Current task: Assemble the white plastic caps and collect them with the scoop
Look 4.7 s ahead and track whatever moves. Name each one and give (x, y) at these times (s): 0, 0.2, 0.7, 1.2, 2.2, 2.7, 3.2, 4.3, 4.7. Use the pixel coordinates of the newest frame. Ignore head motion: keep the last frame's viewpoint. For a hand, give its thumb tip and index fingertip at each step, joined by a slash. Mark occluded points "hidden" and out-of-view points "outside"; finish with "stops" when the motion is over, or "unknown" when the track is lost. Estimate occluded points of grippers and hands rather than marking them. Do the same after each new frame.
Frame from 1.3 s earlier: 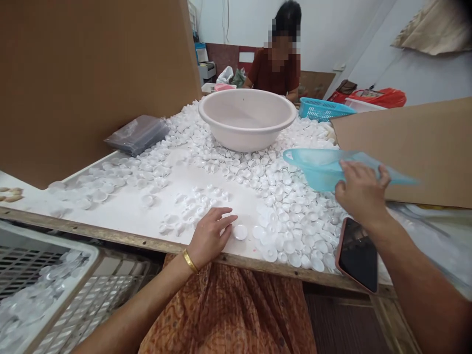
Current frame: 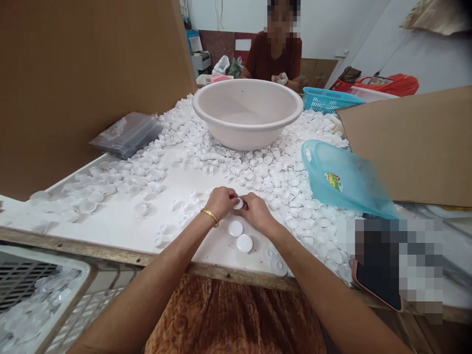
white plastic cap: (238, 204) (239, 203) (236, 214) hidden hidden (250, 251) stops
white plastic cap: hidden hidden hidden hidden hidden (230, 198) (239, 200) (237, 202) (233, 212)
left hand: (237, 201)/(239, 202) (237, 200)/(239, 198) (233, 210)/(240, 207) (231, 232)/(235, 227) (249, 221)/(253, 221) (213, 188)/(217, 189) (235, 203)/(239, 204) (235, 213)/(239, 213) (253, 222)/(253, 222)
right hand: (236, 209)/(237, 203) (237, 210)/(238, 194) (242, 209)/(234, 203) (250, 229)/(238, 218) (268, 216)/(262, 206) (225, 201)/(226, 195) (235, 202)/(236, 200) (238, 198)/(233, 199) (289, 220)/(282, 217)

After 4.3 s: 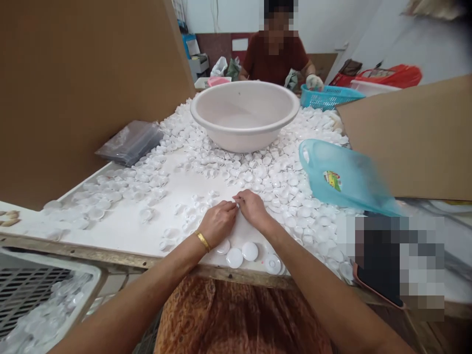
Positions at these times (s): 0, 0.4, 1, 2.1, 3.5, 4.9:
white plastic cap: (237, 204) (234, 214) (229, 232) stops
white plastic cap: hidden hidden (229, 198) (237, 199) hidden (244, 227)
white plastic cap: hidden hidden hidden hidden (275, 207) (232, 206)
left hand: (234, 215)/(239, 215) (252, 223)/(252, 224) (221, 200)/(220, 206) (231, 206)/(233, 206) (262, 204)/(261, 208) (231, 202)/(231, 205)
right hand: (238, 200)/(233, 201) (287, 220)/(281, 217) (236, 201)/(230, 194) (235, 205)/(237, 194) (284, 216)/(280, 205) (233, 201)/(233, 200)

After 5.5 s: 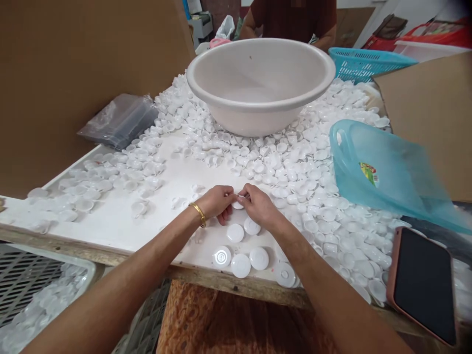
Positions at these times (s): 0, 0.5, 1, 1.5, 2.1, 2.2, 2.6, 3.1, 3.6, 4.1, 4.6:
white plastic cap: (237, 204) (238, 202) (240, 204) (238, 203) hidden hidden hidden hidden (236, 216) stops
white plastic cap: hidden hidden hidden hidden hidden hidden (285, 227) (195, 185) (229, 187) (234, 190) (236, 190)
left hand: (238, 198)/(234, 204) (236, 196)/(232, 205) (242, 202)/(233, 209) (241, 202)/(234, 212) (271, 209)/(267, 207) (281, 217)/(274, 215) (275, 223)/(273, 221) (188, 185)/(191, 182) (225, 186)/(225, 187) (232, 187)/(231, 189) (231, 188)/(233, 190)
right hand: (239, 198)/(241, 199) (240, 196)/(239, 196) (241, 196)/(239, 196) (241, 197)/(238, 197) (296, 227)/(294, 216) (289, 230)/(288, 218) (285, 229)/(280, 220) (197, 193)/(195, 184) (227, 197)/(230, 191) (235, 196)/(235, 191) (238, 193)/(236, 191)

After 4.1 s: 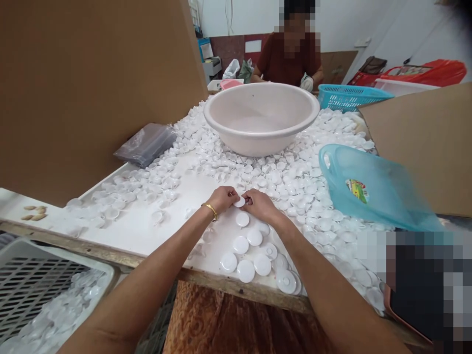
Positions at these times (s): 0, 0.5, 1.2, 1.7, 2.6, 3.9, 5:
white plastic cap: (240, 202) (241, 202) (244, 219) hidden hidden (232, 224) (232, 224)
white plastic cap: hidden hidden hidden hidden (206, 215) (215, 211) (241, 205)
left hand: (239, 199)/(237, 201) (237, 199)/(239, 201) (240, 213)/(243, 201) (234, 224)/(237, 222) (196, 221)/(203, 214) (210, 221)/(217, 216) (235, 205)/(238, 204)
right hand: (241, 207)/(241, 203) (243, 204)/(241, 203) (249, 212)/(239, 201) (277, 230)/(268, 219) (209, 219)/(208, 209) (214, 209)/(215, 207) (246, 199)/(242, 194)

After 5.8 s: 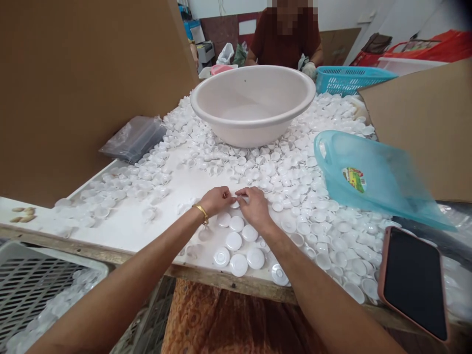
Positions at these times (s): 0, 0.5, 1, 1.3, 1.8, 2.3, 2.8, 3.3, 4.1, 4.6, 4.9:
white plastic cap: (235, 203) (234, 201) (236, 208) (233, 222) hidden hidden hidden hidden hidden hidden hidden
white plastic cap: hidden hidden hidden hidden (261, 204) (188, 201) (188, 206) (192, 219) hidden hidden hidden
left hand: (236, 199)/(229, 201) (240, 198)/(227, 205) (238, 206)/(229, 209) (231, 208)/(230, 210) (255, 206)/(256, 208) (186, 199)/(186, 196) (186, 204)/(190, 203) (185, 213)/(193, 205) (219, 219)/(227, 213) (185, 216)/(194, 207) (186, 205)/(193, 199)
right hand: (240, 197)/(237, 194) (239, 198)/(236, 198) (245, 194)/(240, 192) (277, 215)/(273, 211) (259, 205)/(257, 202) (191, 205)/(186, 199) (192, 208)/(188, 205) (197, 211)/(187, 205) (277, 242)/(277, 241) (201, 206)/(200, 208) (205, 205)/(205, 207)

